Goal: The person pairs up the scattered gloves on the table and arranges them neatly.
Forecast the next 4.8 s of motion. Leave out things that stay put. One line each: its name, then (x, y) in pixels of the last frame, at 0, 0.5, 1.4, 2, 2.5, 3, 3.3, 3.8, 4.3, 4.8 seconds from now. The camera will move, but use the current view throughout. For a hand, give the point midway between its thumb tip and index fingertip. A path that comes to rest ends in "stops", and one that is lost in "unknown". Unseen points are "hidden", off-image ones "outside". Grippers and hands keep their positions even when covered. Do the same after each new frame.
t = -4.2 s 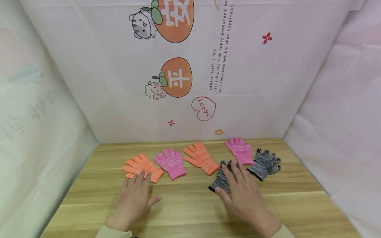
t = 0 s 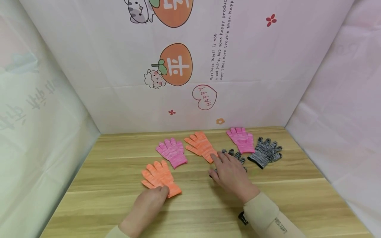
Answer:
orange knit glove: (161, 178) (163, 182) (170, 188) (177, 194) (180, 197) (182, 198) (183, 199) stops
left hand: (166, 196) (170, 198) (176, 202) (182, 211) (186, 214) unknown
right hand: (214, 162) (214, 160) (212, 152) stops

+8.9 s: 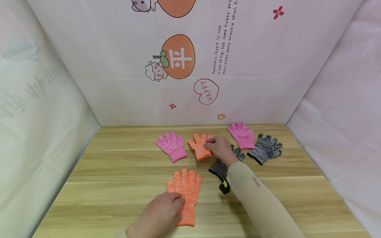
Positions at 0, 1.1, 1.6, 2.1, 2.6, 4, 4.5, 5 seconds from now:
orange knit glove: (201, 146) (198, 152) (198, 154) (197, 157) (195, 162) (188, 177) (187, 182) (186, 186)
left hand: (186, 209) (184, 199) (186, 186) (189, 177) (190, 167) (185, 172) (184, 177) (183, 182)
right hand: (208, 144) (206, 147) (206, 149) (206, 152) (205, 157) (196, 173) (195, 178) (193, 184)

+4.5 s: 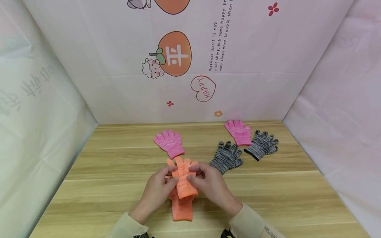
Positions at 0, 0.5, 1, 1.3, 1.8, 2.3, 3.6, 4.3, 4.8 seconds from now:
orange knit glove: (185, 178) (183, 182) (183, 185) (183, 186) (183, 189) stops
left hand: (182, 173) (181, 178) (181, 181) (181, 183) (180, 186) (177, 188) (173, 190) (175, 194) (174, 197)
right hand: (192, 174) (190, 180) (190, 183) (190, 185) (189, 189) (189, 194) stops

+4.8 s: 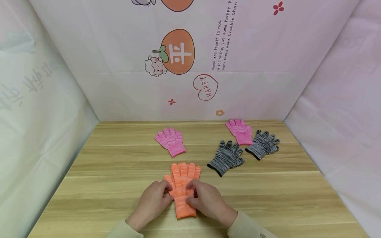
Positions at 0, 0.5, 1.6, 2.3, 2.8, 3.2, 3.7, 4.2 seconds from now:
left hand: (175, 195) (179, 197) (182, 204) (182, 203) (183, 203) (188, 205) stops
right hand: (190, 195) (192, 195) (180, 182) (180, 183) (198, 167) (196, 166) (187, 164) (185, 164)

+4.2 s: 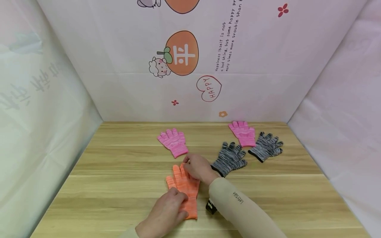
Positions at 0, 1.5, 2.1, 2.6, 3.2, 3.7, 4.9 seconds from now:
left hand: (190, 207) (191, 208) (191, 217) (191, 218) (189, 217) (186, 213) (185, 216)
right hand: (188, 165) (198, 165) (196, 165) (204, 169) (201, 169) stops

